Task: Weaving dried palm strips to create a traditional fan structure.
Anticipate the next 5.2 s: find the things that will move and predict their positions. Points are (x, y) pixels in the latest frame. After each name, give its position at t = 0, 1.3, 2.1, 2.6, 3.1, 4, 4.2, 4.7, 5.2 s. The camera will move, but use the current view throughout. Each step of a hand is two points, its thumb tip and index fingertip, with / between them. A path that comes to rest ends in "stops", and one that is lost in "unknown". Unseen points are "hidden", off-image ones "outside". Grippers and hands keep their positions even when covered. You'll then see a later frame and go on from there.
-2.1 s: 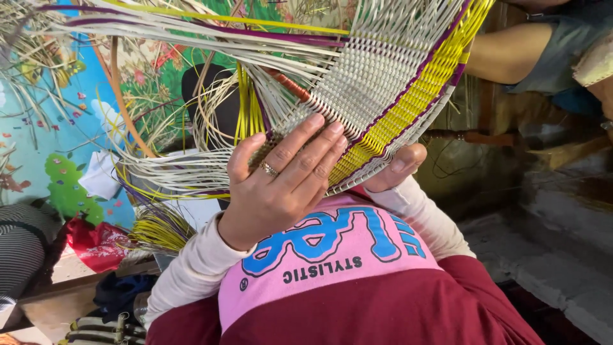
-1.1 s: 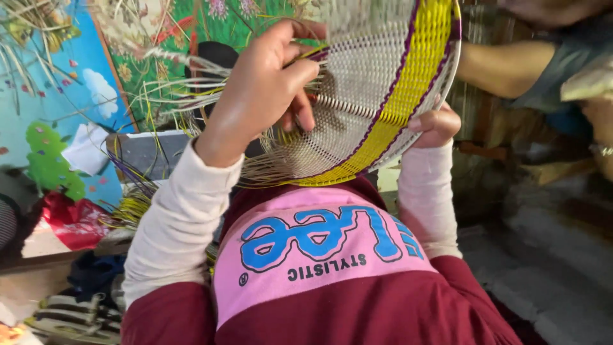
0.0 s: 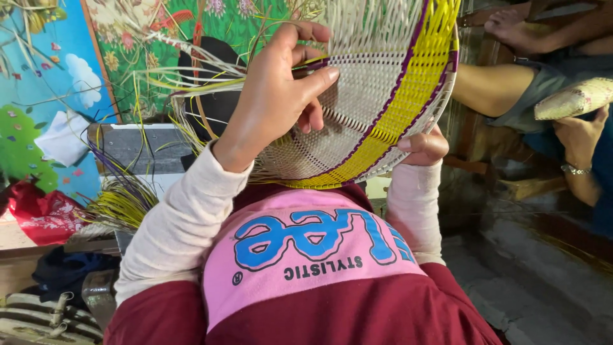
partly woven white, yellow and purple palm fan: (343, 115) (361, 105) (389, 98) (392, 82) (405, 73) (407, 87) (383, 91) (351, 112) (362, 107)
left hand: (331, 79)/(325, 39) (260, 49)/(261, 43) (75, 20)/outside (269, 65)/(262, 38) (256, 37)/outside (238, 48)/(231, 12) (246, 36)/outside (341, 51)/(327, 52) outside
right hand: (391, 151)/(386, 87) (437, 77)/(442, 54) (468, 81)/(469, 62) (475, 76)/(474, 52) (422, 141)/(439, 95) (423, 155)/(450, 111) (410, 159)/(437, 110) (382, 174)/(407, 125) (392, 174)/(415, 125)

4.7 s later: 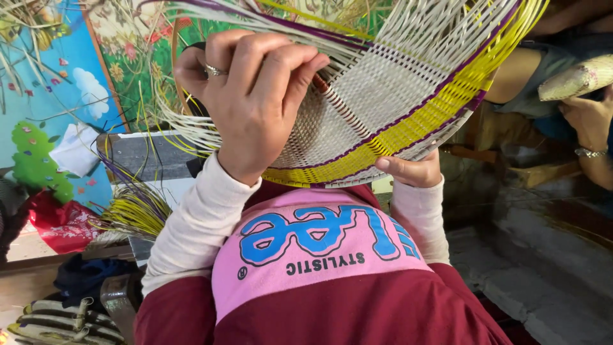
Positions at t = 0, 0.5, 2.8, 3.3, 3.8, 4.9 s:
partly woven white, yellow and purple palm fan: (343, 107) (352, 102) (338, 114) (342, 113) (335, 117) (334, 115)
left hand: (326, 47)/(311, 49) outside/(121, 6) outside (374, 15)/outside outside (346, 4)/outside
right hand: (381, 168)/(402, 118) (391, 168)/(410, 117) (379, 167)/(386, 125) (368, 168)/(374, 131) (368, 171)/(374, 138) (368, 173)/(373, 137)

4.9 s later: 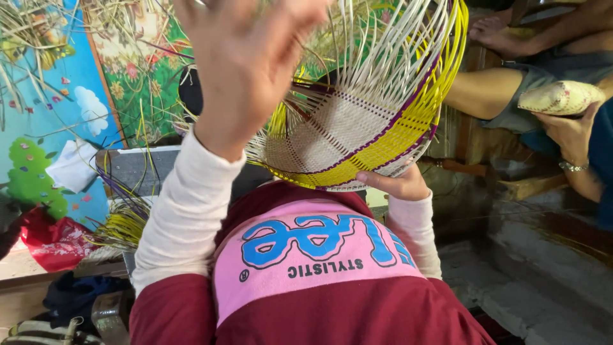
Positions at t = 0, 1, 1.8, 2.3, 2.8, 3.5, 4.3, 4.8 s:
partly woven white, yellow and purple palm fan: (330, 127) (337, 127) (336, 127) (342, 123) (342, 123) (332, 128) (339, 124) (338, 127)
left hand: (342, 27)/outside outside (340, 35)/(330, 5) (342, 40)/(344, 29) (332, 17)/(333, 13) outside (373, 23)/(368, 30) (375, 26)/(369, 25)
right hand: (363, 183)/(367, 149) (375, 176)/(382, 139) (375, 178)/(380, 140) (374, 175)/(383, 137) (366, 175)/(375, 139) (357, 179)/(361, 143) (352, 172)/(354, 146) (354, 173)/(360, 139)

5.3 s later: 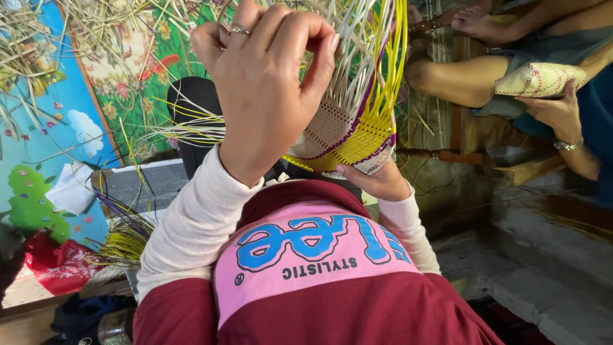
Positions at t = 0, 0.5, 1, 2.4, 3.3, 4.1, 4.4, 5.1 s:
left hand: (330, 30)/(321, 36) (327, 32)/(323, 31) (325, 33)/(314, 39) (316, 36)/(313, 44) (317, 38)/(314, 37) (317, 37)/(321, 41) (304, 34)/(307, 30) outside

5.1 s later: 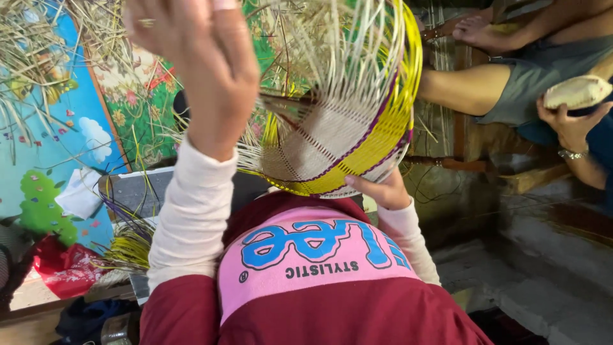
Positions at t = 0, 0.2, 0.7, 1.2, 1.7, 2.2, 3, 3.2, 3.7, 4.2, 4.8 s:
partly woven white, yellow and purple palm fan: (316, 136) (333, 129) (338, 124) (354, 112) (360, 108) (354, 119) (346, 126) (346, 129) (343, 116) (373, 78) (359, 86)
left hand: (230, 4)/outside (205, 19)/(204, 26) (203, 33)/(183, 39) (178, 49)/(174, 54) (261, 76)/(255, 33) (335, 84)/(333, 83) (348, 102)/(351, 80) (349, 97)/(351, 91) (286, 101)/(288, 119) (345, 186)/(333, 183) (355, 197)/(355, 195)
right hand: (351, 186)/(354, 153) (362, 177)/(370, 136) (370, 172)/(379, 133) (383, 165)/(393, 128) (387, 165)/(398, 127) (380, 176)/(393, 135) (374, 178)/(391, 138) (372, 181)/(387, 140) (373, 173)/(385, 136) (394, 124)/(400, 97) (392, 124)/(388, 107)

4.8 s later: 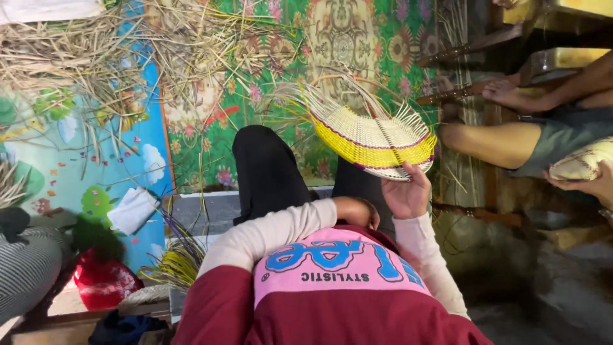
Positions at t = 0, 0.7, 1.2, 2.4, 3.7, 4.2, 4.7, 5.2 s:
partly woven white, yellow and purple palm fan: (378, 129) (387, 125) (395, 119) (387, 117) (406, 106) (415, 104) (408, 105) (381, 93)
left hand: (372, 232)/(372, 231) (377, 246)/(360, 241) (373, 218)/(385, 229) (372, 233)/(369, 235) (375, 235)/(372, 235) (381, 234)/(381, 237) (387, 233)/(379, 235) (383, 226)/(384, 217)
right hand: (408, 164)/(404, 149) (410, 165)/(409, 144) (418, 159)/(414, 138) (410, 159)/(402, 141) (399, 162)/(396, 138) (404, 163)/(402, 136) (401, 163)/(401, 135) (400, 151)/(407, 123)

